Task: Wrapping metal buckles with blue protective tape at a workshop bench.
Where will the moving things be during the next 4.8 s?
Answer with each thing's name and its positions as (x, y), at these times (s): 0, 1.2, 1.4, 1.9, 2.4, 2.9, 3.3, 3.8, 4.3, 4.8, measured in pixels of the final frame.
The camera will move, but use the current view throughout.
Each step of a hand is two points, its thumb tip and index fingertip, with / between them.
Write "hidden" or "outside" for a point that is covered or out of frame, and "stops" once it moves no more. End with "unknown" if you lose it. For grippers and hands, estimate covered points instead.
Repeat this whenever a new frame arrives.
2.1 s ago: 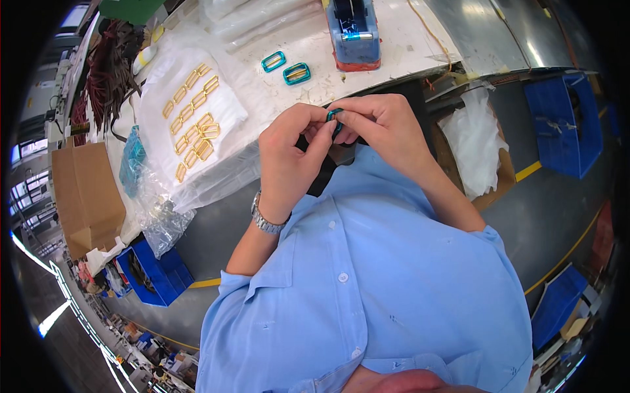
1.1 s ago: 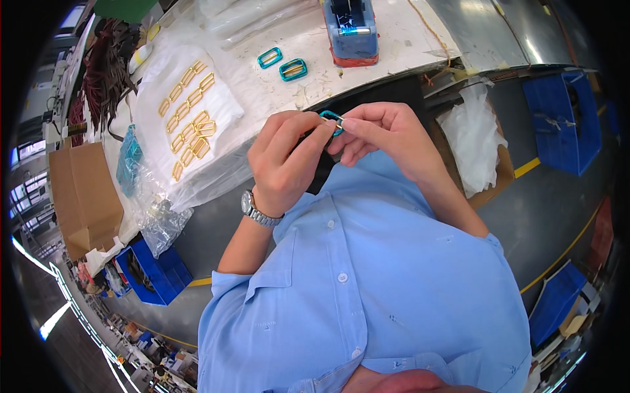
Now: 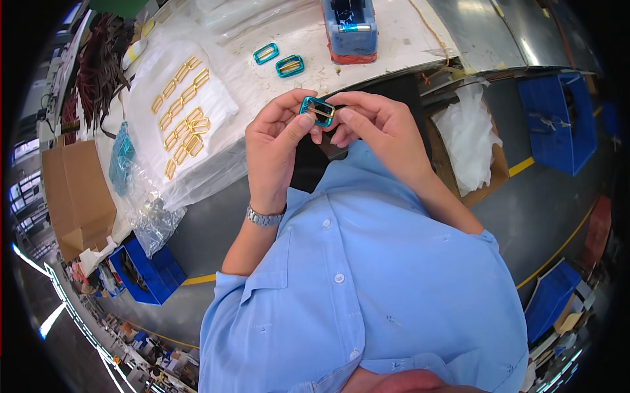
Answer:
gold buckle with blue-taped rim: (318, 112) (305, 93) (307, 93) (316, 72) (335, 104) (342, 114) (344, 113) stops
blue protective tape: (351, 28) (351, 28) (348, 26) (353, 71) (347, 74) (342, 73) stops
left hand: (309, 116)/(311, 93) (308, 106)/(305, 76) (309, 103)/(305, 75) (319, 86)/(311, 52) (343, 120)/(333, 88) (349, 126)/(340, 100) (347, 123)/(341, 100) (346, 123)/(343, 96) (334, 112)/(336, 91) (338, 111)/(350, 109)
right hand: (343, 116)/(329, 104) (385, 17)/(382, 18) (350, 24)/(356, 31) (357, 98)/(353, 102) (359, 116)/(350, 117) (358, 122)/(346, 118) (359, 122)/(344, 113) (359, 112)/(340, 114) (360, 114)/(345, 121) (367, 115)/(355, 124)

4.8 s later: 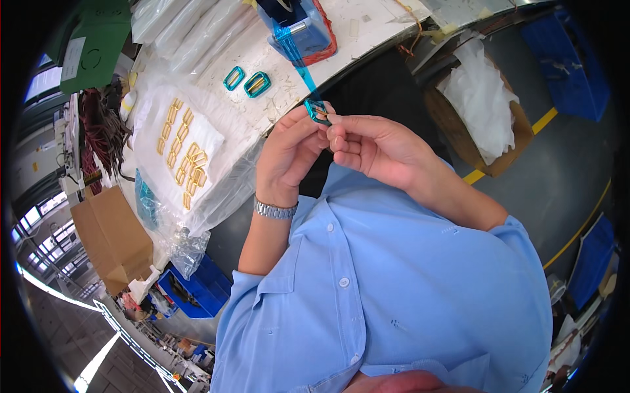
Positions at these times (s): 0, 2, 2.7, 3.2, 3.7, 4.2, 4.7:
gold buckle with blue-taped rim: (318, 112) hidden (300, 78) (295, 71) (293, 69) (300, 66) (299, 66)
blue protective tape: (304, 74) (296, 59) (289, 47) (290, 39) stops
left hand: (315, 115)/(328, 108) (316, 105)/(313, 79) (289, 72)/(292, 67) (284, 62)/(292, 58) (291, 78)/(285, 78) (293, 57)/(301, 65) (289, 53)/(301, 63)
right hand: (342, 113)/(333, 125) (314, 97)/(303, 80) (325, 68)/(300, 78) (307, 56)/(292, 71) (312, 59)/(294, 69) (314, 64)/(305, 75) (308, 50)/(290, 62)

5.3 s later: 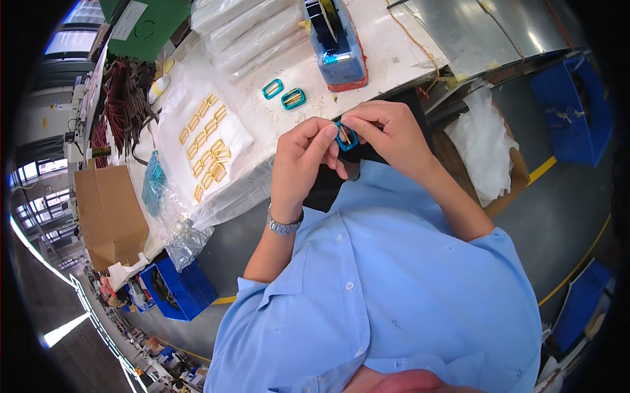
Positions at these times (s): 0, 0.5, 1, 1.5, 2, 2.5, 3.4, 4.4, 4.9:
gold buckle with blue-taped rim: (345, 137) (334, 131) (293, 97) stops
blue protective tape: (336, 58) (336, 58) (336, 58) (332, 60) (347, 88) (351, 96) (349, 97) (357, 93) (351, 99)
left hand: (332, 125)/(340, 138) (337, 148)/(324, 129) (290, 106)/(285, 87) (296, 83)/(293, 54) (308, 23)/outside (320, 93)/(322, 94) (355, 120)/(359, 126) (224, 161)/(223, 152) (219, 154)/(216, 149)
right hand: (348, 119)/(343, 123) (341, 126)/(344, 135) (358, 97)/(348, 89) (335, 52)/(343, 59) (357, 106)/(354, 111) (361, 125)/(358, 131) (366, 109)/(357, 108) (370, 115)/(357, 111) (360, 121)/(348, 118)

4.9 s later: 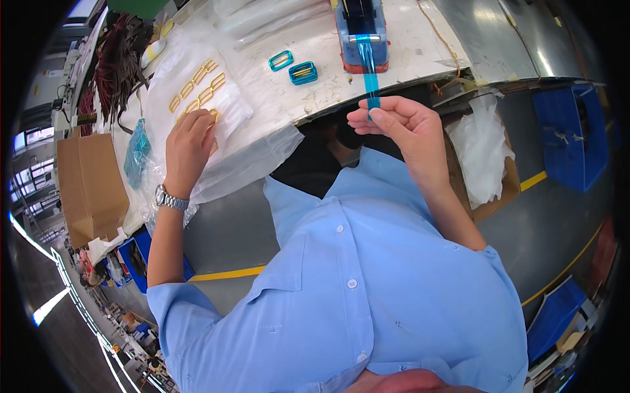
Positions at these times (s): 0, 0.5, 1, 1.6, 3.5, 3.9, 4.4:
gold rectangular buckle: (213, 116) (357, 112) (368, 105) (369, 97) (367, 80) stops
blue protective tape: (371, 84) (366, 82) (370, 78) (369, 73) (364, 57) stops
left hand: (212, 125)/(210, 119) (348, 109)/(351, 111) (359, 95)/(360, 100) (363, 91)/(362, 97) (358, 84)/(361, 95) (361, 103)/(364, 93) (362, 82)/(363, 89)
right hand: (377, 108)/(362, 103) (371, 114)/(359, 104) (372, 118)/(356, 102) (365, 113)/(355, 107) (366, 93)/(362, 71) (369, 96)/(361, 77) (372, 102)/(358, 93)

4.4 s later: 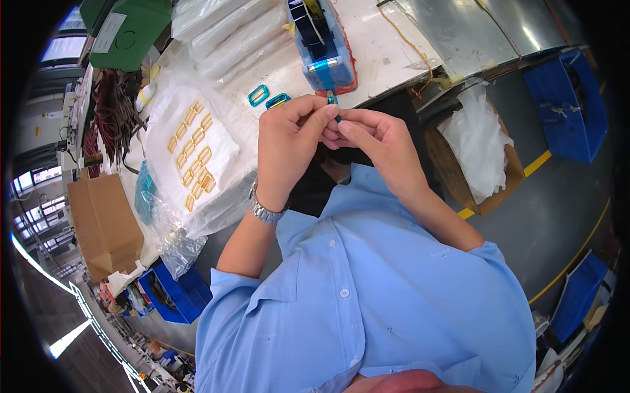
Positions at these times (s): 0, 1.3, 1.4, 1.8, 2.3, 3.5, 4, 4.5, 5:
gold rectangular buckle: (334, 105) (320, 87) (325, 89) (339, 135) (323, 151) (277, 104) stops
blue protective tape: (326, 79) (320, 72) (319, 66) (319, 66) (319, 66) (317, 63) (339, 103) stops
left hand: (330, 106)/(334, 111) (318, 106)/(312, 89) (325, 106)/(321, 83) (337, 153)/(330, 127) (315, 158)/(312, 136) (279, 78)/(276, 49) (297, 27)/outside (189, 135)/(187, 131) (214, 186)/(210, 186)
right hand: (342, 124)/(331, 116) (321, 99)/(319, 87) (322, 97)/(319, 86) (347, 130)/(335, 129) (328, 142)/(323, 142) (322, 56)/(327, 59) (350, 135)/(348, 140) (353, 137)/(350, 144) (355, 135)/(350, 139)

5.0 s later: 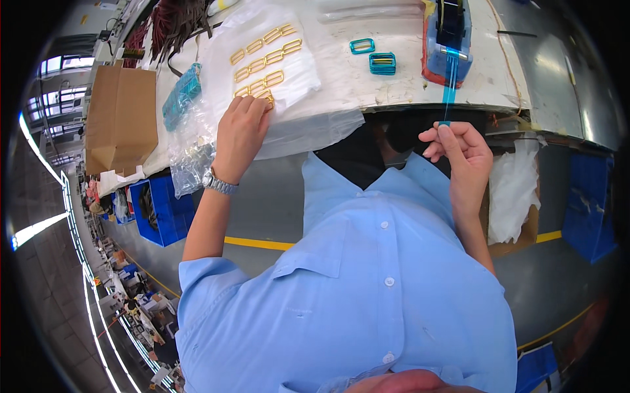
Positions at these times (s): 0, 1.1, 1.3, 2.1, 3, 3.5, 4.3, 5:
gold rectangular buckle: (264, 100) (433, 119) (436, 118) (440, 116) (443, 117) (436, 113) (437, 99) (446, 83)
blue protective tape: (449, 94) (444, 92) (445, 92) (445, 88) (446, 88) (441, 85) (443, 71) (450, 63)
left hand: (269, 112)/(265, 110) (426, 117)/(422, 121) (433, 115)/(427, 119) (437, 114)/(430, 119) (428, 107)/(435, 110) (420, 105)/(431, 115) (422, 93)/(428, 106) (436, 90)/(435, 90)
right hand: (446, 127)/(437, 128) (437, 134)/(426, 124) (437, 133)/(425, 118) (430, 128)/(420, 117) (443, 131)/(426, 118) (437, 130)/(424, 125) (431, 115)/(432, 85) (449, 97)/(432, 86)

